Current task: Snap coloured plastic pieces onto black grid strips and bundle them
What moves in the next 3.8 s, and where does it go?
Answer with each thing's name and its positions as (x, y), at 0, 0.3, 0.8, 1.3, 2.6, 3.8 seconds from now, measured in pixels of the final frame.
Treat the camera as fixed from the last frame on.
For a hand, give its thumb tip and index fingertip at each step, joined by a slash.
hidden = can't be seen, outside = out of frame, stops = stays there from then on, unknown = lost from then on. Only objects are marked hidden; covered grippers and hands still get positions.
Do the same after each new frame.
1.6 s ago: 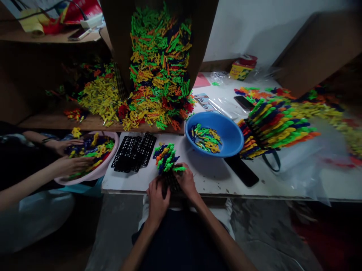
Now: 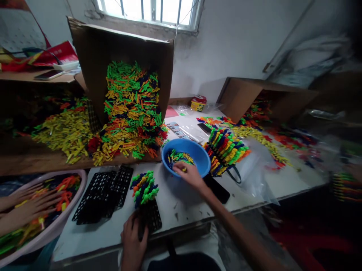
blue plastic bowl: (186, 158) (186, 158) (186, 158) (186, 158) (194, 161) (210, 118)
small bunch of loose coloured plastic pieces: (179, 160) (178, 163) (176, 164) (175, 166) (179, 204) (179, 204)
black grid strip partly filled with coloured pieces: (147, 199) (146, 201) (147, 198) (149, 196) (146, 213) (146, 213)
left hand: (144, 224)/(142, 214) (143, 223)/(142, 214) (144, 222)/(142, 213) (148, 219)/(146, 210) (129, 231)/(120, 213) (162, 207)/(163, 201)
right hand: (172, 171)/(171, 169) (180, 175)/(178, 158) (182, 175)/(174, 162) (178, 174)/(175, 163) (197, 176)/(196, 176) (217, 147)/(233, 135)

